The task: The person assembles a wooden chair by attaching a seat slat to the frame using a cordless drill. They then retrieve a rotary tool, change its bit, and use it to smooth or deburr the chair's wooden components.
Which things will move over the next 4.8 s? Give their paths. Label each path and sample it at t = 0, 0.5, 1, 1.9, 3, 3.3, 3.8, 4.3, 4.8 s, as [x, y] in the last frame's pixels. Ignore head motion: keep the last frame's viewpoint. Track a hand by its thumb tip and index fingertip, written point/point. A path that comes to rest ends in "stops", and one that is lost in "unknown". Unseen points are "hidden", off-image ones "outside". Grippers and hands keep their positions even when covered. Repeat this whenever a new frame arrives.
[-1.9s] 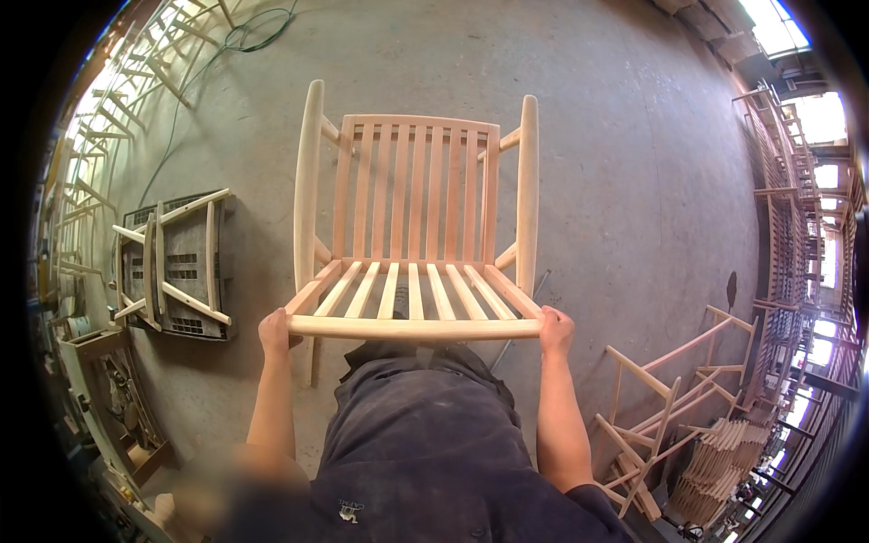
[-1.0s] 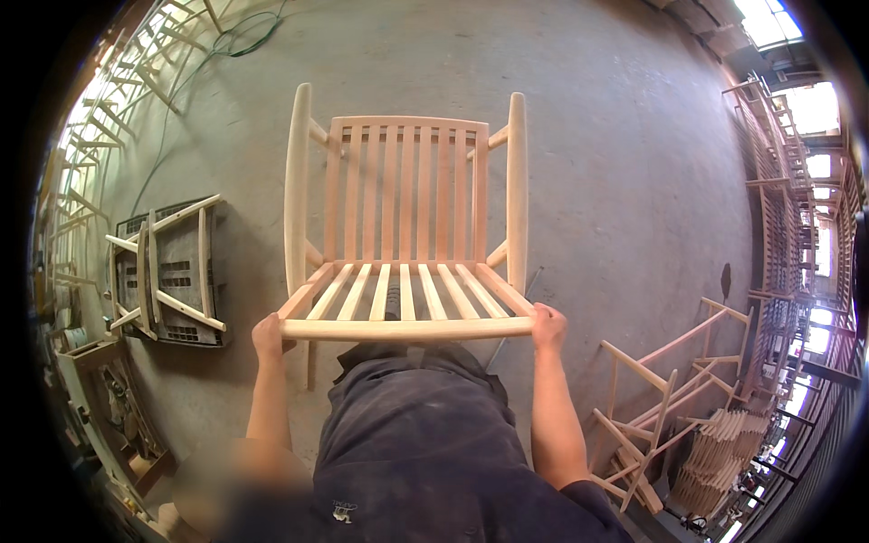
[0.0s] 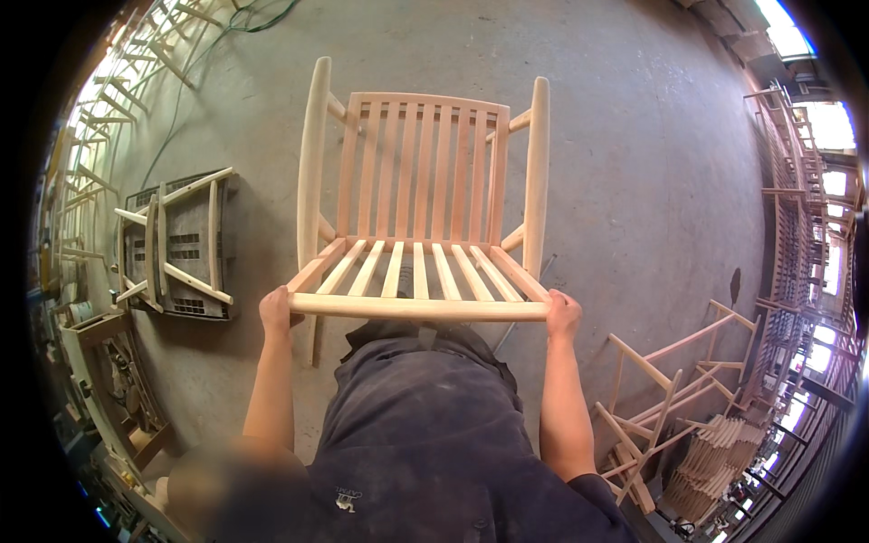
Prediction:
left hand: [283, 287]/[291, 291] [282, 287]/[288, 290] [281, 287]/[287, 292] [288, 289]/[298, 293] [287, 334]/[308, 336] [348, 425]/[346, 431] [304, 387]/[309, 388] [198, 317]/[206, 321] [201, 226]/[207, 231]
right hand: [555, 293]/[553, 292] [554, 294]/[552, 292] [553, 293]/[551, 292] [555, 293]/[552, 298] [595, 271]/[572, 278] [539, 328]/[536, 330] [383, 281]/[389, 284] [237, 225]/[244, 230] [254, 124]/[257, 130]

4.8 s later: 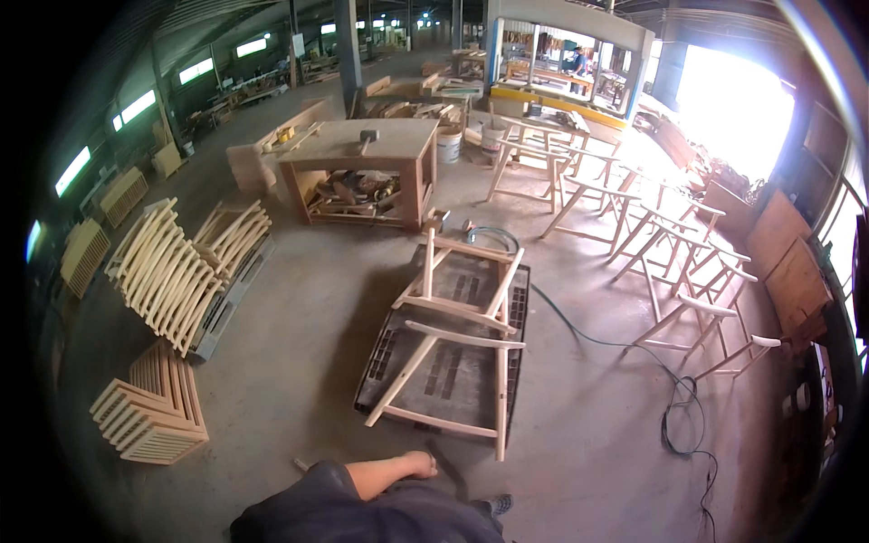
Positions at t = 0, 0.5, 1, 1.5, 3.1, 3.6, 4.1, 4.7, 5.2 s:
yellow and black right-angle rotary tool: hidden hidden [827, 366] [827, 366] [827, 366] [827, 366] [821, 378] [817, 400] [815, 419]
left hand: [437, 475]/[432, 472] [520, 455]/[528, 440] [654, 423]/[646, 423] [711, 434]/[705, 433] [776, 368]/[773, 367] [801, 369]/[799, 370] [806, 439]/[805, 442] [810, 423]/[807, 423] [810, 432]/[807, 433]
right hand: [525, 537]/[518, 538] [612, 537]/[607, 536] outside outside [814, 382]/[812, 385] [822, 371]/[823, 377] [816, 381]/[816, 382] [815, 398]/[811, 397] [808, 416]/[804, 422]

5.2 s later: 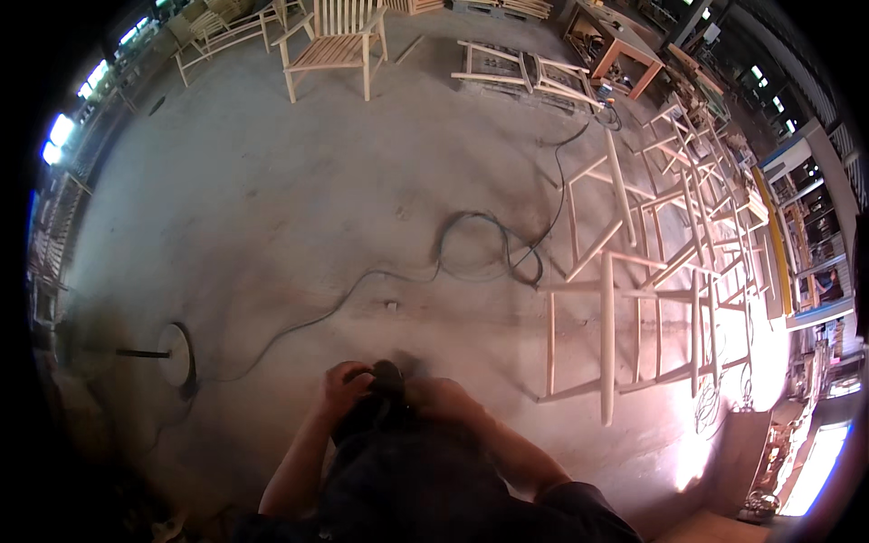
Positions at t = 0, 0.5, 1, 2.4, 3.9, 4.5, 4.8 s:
yellow and black right-angle rotary tool: [394, 390] [427, 176] [443, 53] [396, 24] [374, 6] stops
left hand: [368, 376]/[371, 371] [406, 175]/[407, 177] [432, 53]/[425, 58] [401, 27]/[397, 31] [424, 31]/[424, 32] [424, 55]/[426, 55] [423, 47]/[424, 47]
right hand: [420, 410]/[411, 385] [443, 203]/[437, 192] [452, 73]/[445, 68] [461, 1]/[462, 3] [376, 9]/[375, 12] [373, 17]/[370, 21] [372, 15]/[368, 17]

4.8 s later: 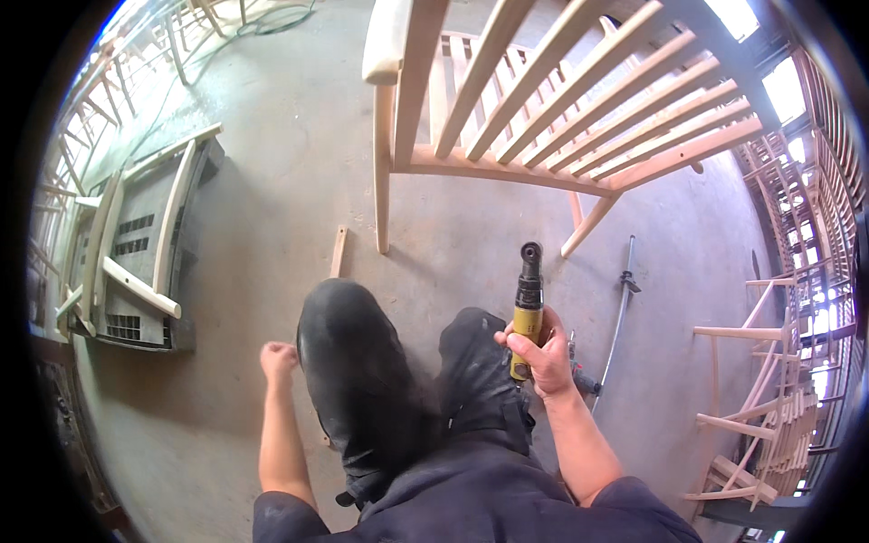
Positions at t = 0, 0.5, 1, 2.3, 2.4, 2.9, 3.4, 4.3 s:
yellow and black right-angle rotary tool: [527, 311] [518, 303] [509, 288] [501, 170] [507, 164] [507, 160] [497, 159] [480, 159]
thin metal drill bit: hidden [442, 237] [474, 233] [444, 95] [446, 91] [446, 87] [439, 87] [433, 87]
left hand: [288, 347]/[287, 347] [407, 242]/[403, 234] [453, 239]/[449, 237] [452, 96]/[460, 100] [454, 92]/[461, 96] [452, 89]/[460, 98] [443, 87]/[452, 96] [440, 93]/[447, 95]
right hand: [511, 336]/[520, 316] [511, 359]/[515, 288] [503, 337]/[519, 273] [491, 190]/[514, 154] [496, 182]/[519, 149] [493, 179]/[519, 146] [481, 177]/[510, 145] [462, 180]/[491, 143]

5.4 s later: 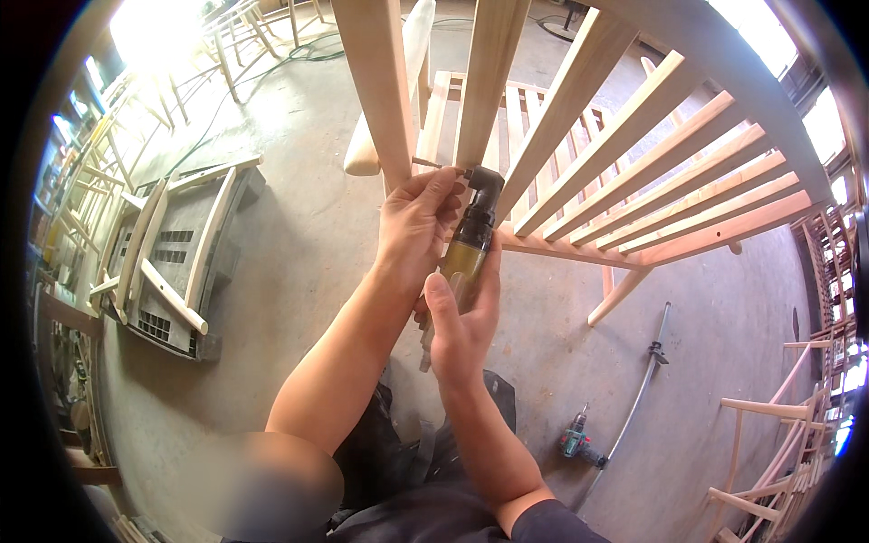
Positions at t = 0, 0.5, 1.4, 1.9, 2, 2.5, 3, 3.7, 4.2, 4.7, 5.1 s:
yellow and black right-angle rotary tool: [466, 248] [467, 250] [503, 281] [515, 313] [513, 318] [518, 341] [521, 344] [522, 349] stops
thin metal drill bit: [437, 166] [439, 166] [463, 190] [478, 226] [477, 232] [472, 259] [474, 260] [470, 250] [510, 269] [502, 278] [494, 278]
left hand: [444, 174]/[454, 174] [446, 175]/[458, 173] [477, 186]/[487, 191] [501, 227]/[514, 220] [502, 236]/[513, 229] [499, 262]/[507, 252] [493, 263]/[509, 251] [452, 242]/[485, 242] [484, 276]/[498, 274] [478, 271]/[486, 268] [476, 269]/[473, 285]
right hand: [436, 276]/[485, 239] [441, 280]/[490, 237] [512, 303]/[521, 260] [547, 356]/[527, 289] [543, 362]/[526, 295] [530, 391]/[539, 314] [530, 396]/[545, 318] [532, 409]/[545, 320] [541, 412]/[550, 321] [543, 409]/[553, 323] [527, 402]/[549, 320]

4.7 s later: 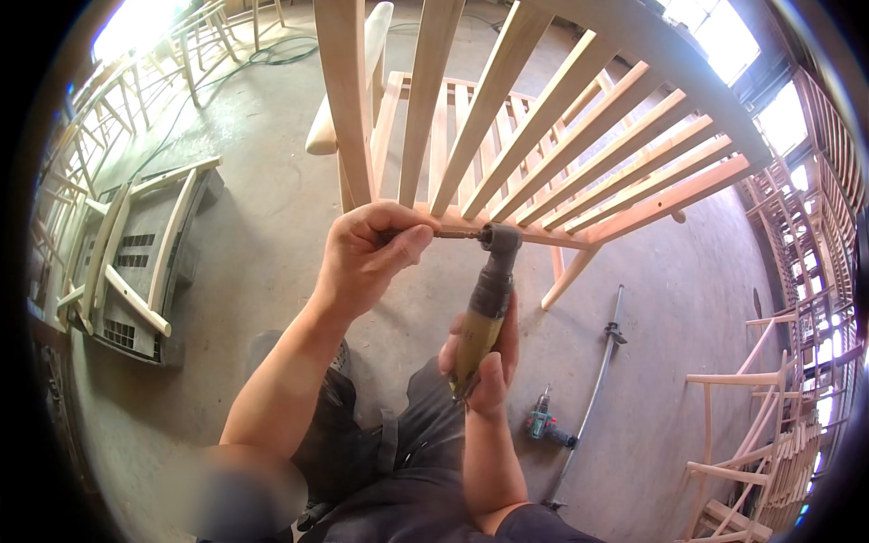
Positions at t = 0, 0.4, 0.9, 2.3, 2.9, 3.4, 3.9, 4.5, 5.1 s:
yellow and black right-angle rotary tool: [483, 311] [477, 312] [479, 316] [472, 314] [459, 301] [462, 304] [433, 308] [420, 340] [424, 341]
thin metal drill bit: [448, 235] [441, 237] [433, 248] [435, 238] [417, 212] [419, 220] [419, 233] [420, 249] [412, 247]
left hand: [426, 228]/[433, 228] [424, 228]/[422, 246] [447, 255]/[442, 249] [435, 235]/[432, 236] [419, 205]/[427, 212] [415, 214]/[433, 215] [384, 196]/[434, 228] [415, 271]/[413, 271] [400, 265]/[408, 267]
right hand: [499, 358]/[502, 286] [482, 355]/[498, 283] [515, 348]/[486, 283] [486, 356]/[488, 285] [470, 326]/[483, 275] [443, 337]/[489, 285] [409, 343]/[449, 305] [399, 368]/[439, 355] [409, 397]/[440, 347]

